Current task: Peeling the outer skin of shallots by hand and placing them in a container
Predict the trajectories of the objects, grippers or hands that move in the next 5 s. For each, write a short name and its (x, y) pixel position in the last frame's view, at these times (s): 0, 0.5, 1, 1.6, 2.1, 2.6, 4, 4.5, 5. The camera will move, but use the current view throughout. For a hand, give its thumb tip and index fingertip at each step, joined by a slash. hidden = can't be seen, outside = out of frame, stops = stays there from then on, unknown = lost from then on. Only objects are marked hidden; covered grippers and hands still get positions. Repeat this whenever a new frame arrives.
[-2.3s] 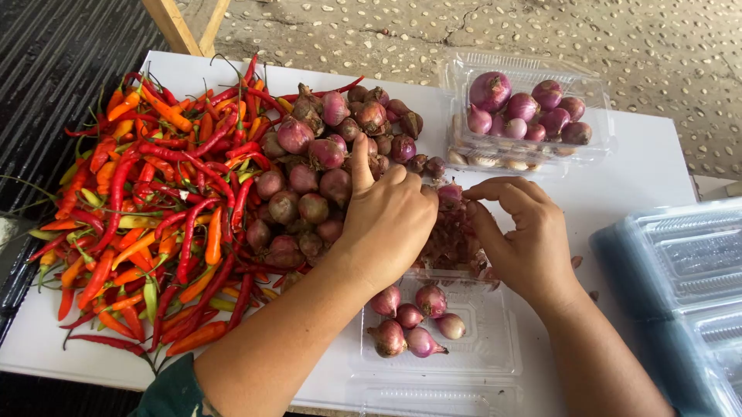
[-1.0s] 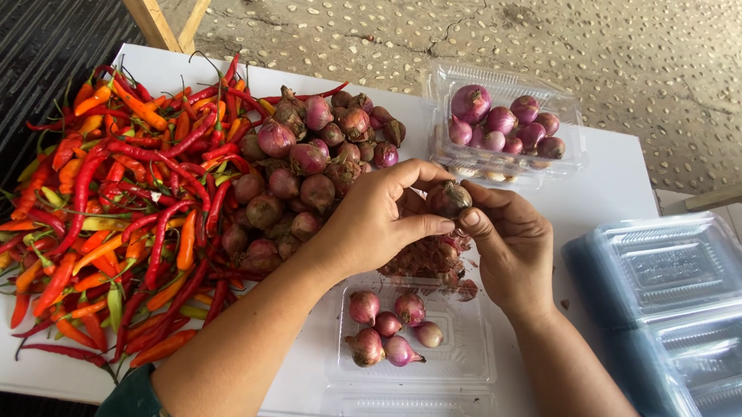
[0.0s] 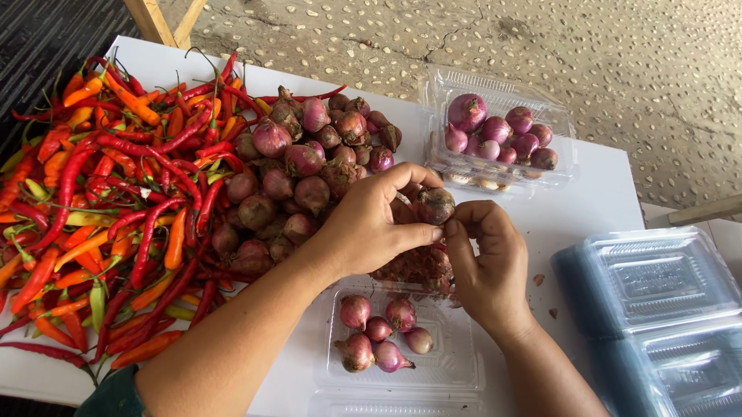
red shallot: (435, 206) (416, 186) (422, 216) (422, 202) (424, 213) (428, 217) (424, 204) (428, 215) (427, 215)
left hand: (440, 234)/(443, 187) (422, 212)/(432, 180) (422, 240)/(442, 198) (439, 228)/(439, 186) (430, 231)/(452, 191) (434, 240)/(449, 199) (432, 225)/(447, 191) (441, 238)/(460, 200) (426, 235)/(446, 199)
right hand: (455, 221)/(456, 220) (468, 217)/(471, 219) (448, 227)/(452, 218) (458, 222)/(457, 223) (442, 221)/(450, 213) (455, 228)/(457, 228) (457, 220)/(464, 219) (444, 226)/(456, 207) (451, 223)/(455, 217)

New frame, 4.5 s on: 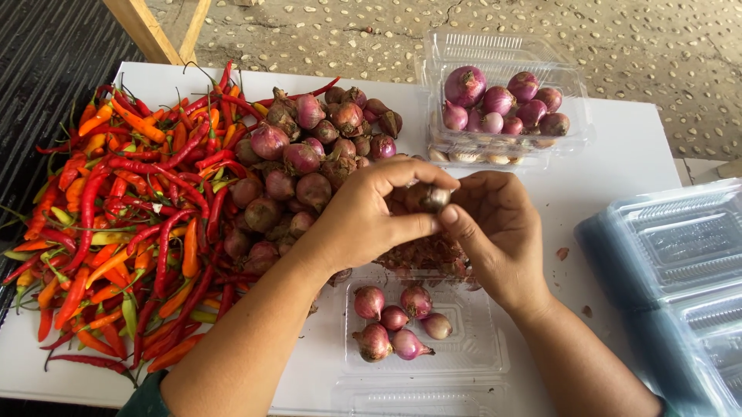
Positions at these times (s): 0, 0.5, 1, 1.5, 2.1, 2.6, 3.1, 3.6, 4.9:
red shallot: (428, 198) (428, 197) (429, 202) (430, 212) (416, 187) (420, 189) (424, 189) (428, 197) (431, 202)
left hand: (443, 220)/(458, 179) (427, 218)/(443, 179) (431, 230)/(439, 191) (443, 236)/(453, 198) (424, 197)/(416, 165) (429, 201)/(425, 169) (436, 202)/(437, 166) (447, 218)/(444, 177) (442, 221)/(441, 191)
right hand: (447, 207)/(459, 186) (455, 204)/(460, 197) (447, 209)/(452, 196) (460, 205)/(461, 205) (481, 203)/(483, 198) (434, 212)/(447, 196) (435, 215)/(445, 188) (451, 205)/(457, 196) (476, 191)/(471, 195)

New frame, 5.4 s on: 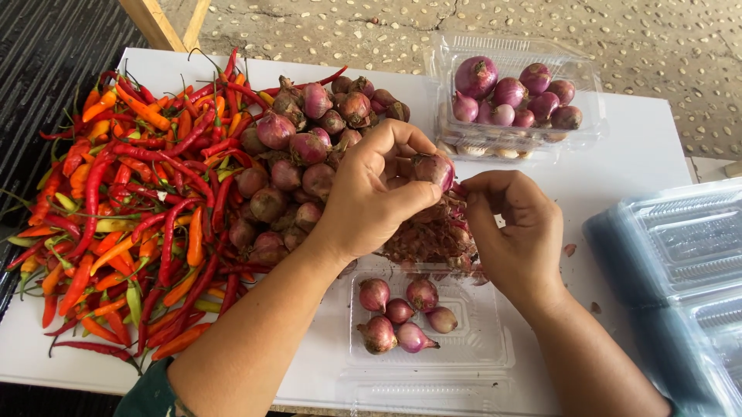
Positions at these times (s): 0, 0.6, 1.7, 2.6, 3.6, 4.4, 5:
red shallot: (432, 171) (440, 181) (426, 187) (446, 195) (439, 185) (424, 172) (426, 191)
left hand: (438, 186)/(432, 160) (462, 207)/(450, 168) (434, 205)/(442, 175) (448, 215)/(459, 191) (468, 202)/(446, 179) (429, 190)/(427, 131) (423, 216)/(459, 140)
right hand: (477, 196)/(467, 190) (458, 200)/(461, 205) (457, 195)/(461, 177) (483, 186)/(479, 188) (456, 202)/(463, 211) (464, 190)/(454, 180) (467, 187)/(455, 189)

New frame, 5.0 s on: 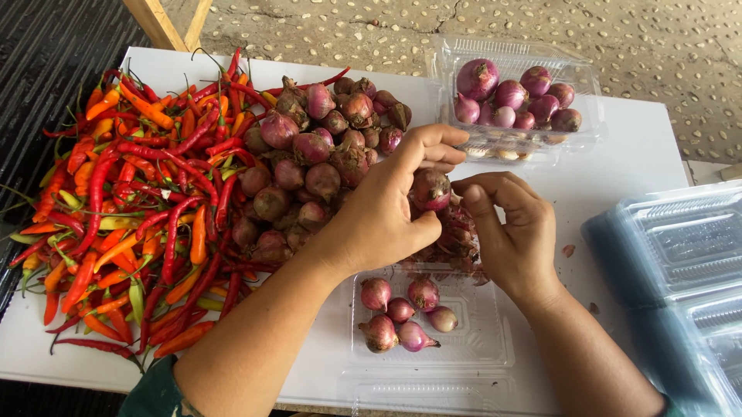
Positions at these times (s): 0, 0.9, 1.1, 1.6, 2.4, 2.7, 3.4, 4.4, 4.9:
red shallot: (430, 190) (444, 205) (440, 198) (440, 201) (452, 191) (448, 179) (447, 190) (443, 191) (439, 183)
left hand: (427, 215)/(464, 140) (429, 227)/(482, 146) (427, 225)/(474, 137) (420, 226)/(477, 121) (450, 209)/(465, 181) (459, 203)/(464, 167) (456, 213)/(466, 177) (445, 211)/(460, 180) (445, 204)/(443, 177)
right hand: (470, 187)/(458, 189) (474, 197)/(473, 197) (478, 196)/(466, 188) (462, 203)/(459, 183) (482, 193)/(480, 192) (488, 186)/(495, 182) (467, 203)/(476, 186) (469, 194)/(470, 196) (470, 195)/(472, 185)

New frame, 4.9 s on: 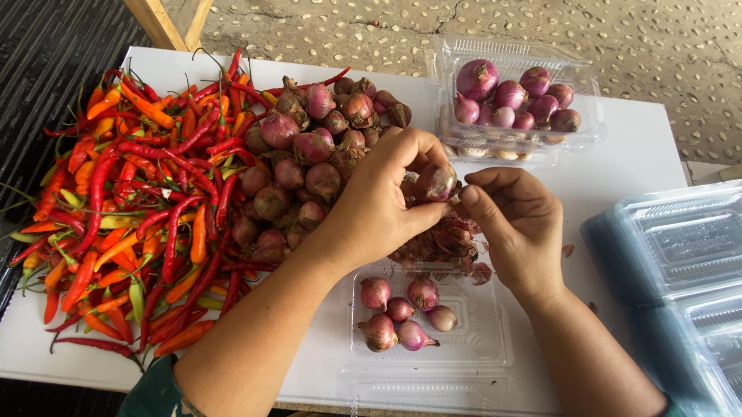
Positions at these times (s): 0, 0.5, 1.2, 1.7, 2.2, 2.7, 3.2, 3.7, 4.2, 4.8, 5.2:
red shallot: (436, 182) (438, 181) (441, 167) (456, 198) (438, 183) (448, 200) (450, 204) (454, 208) (449, 189) (457, 202) (454, 194)
left hand: (442, 202)/(440, 175) (457, 206)/(444, 169) (447, 191)/(443, 149) (465, 224)/(455, 193) (447, 210)/(446, 167) (458, 227)/(455, 184) (454, 231)/(457, 192) (457, 234)/(462, 198) (454, 214)/(453, 177) (464, 232)/(459, 193) (457, 224)/(455, 183)
right hand: (467, 193)/(470, 184) (475, 187)/(478, 190) (488, 181)/(471, 184) (448, 224)/(472, 199) (462, 198)/(462, 194) (458, 220)/(473, 178) (476, 187)/(472, 199) (462, 206)/(468, 196) (486, 181)/(476, 190) (470, 212)/(479, 191) (500, 183)/(469, 176)

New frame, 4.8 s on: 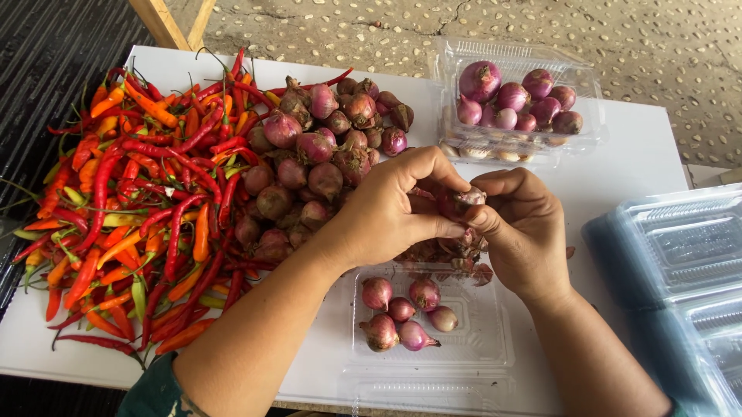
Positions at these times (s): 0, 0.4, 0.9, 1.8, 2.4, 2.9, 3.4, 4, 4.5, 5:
red shallot: (461, 203) (458, 195) (458, 204) (441, 155) (453, 205) (460, 202) (448, 182) (443, 196) (430, 188) (436, 196)
left hand: (468, 233)/(464, 194) (461, 225)/(459, 184) (462, 229)/(463, 196) (441, 181)/(436, 134) (465, 228)/(466, 202) (467, 229)/(464, 182) (456, 204)/(456, 163) (447, 207)/(458, 176) (432, 180)/(451, 168) (449, 209)/(456, 187)
right hand: (474, 213)/(483, 192) (505, 184)/(473, 177) (491, 191)/(488, 201) (487, 183)/(484, 178) (452, 227)/(477, 202) (490, 187)/(480, 194) (465, 201)/(466, 179) (468, 195)/(466, 196) (496, 189)/(480, 162) (469, 199)/(460, 200)

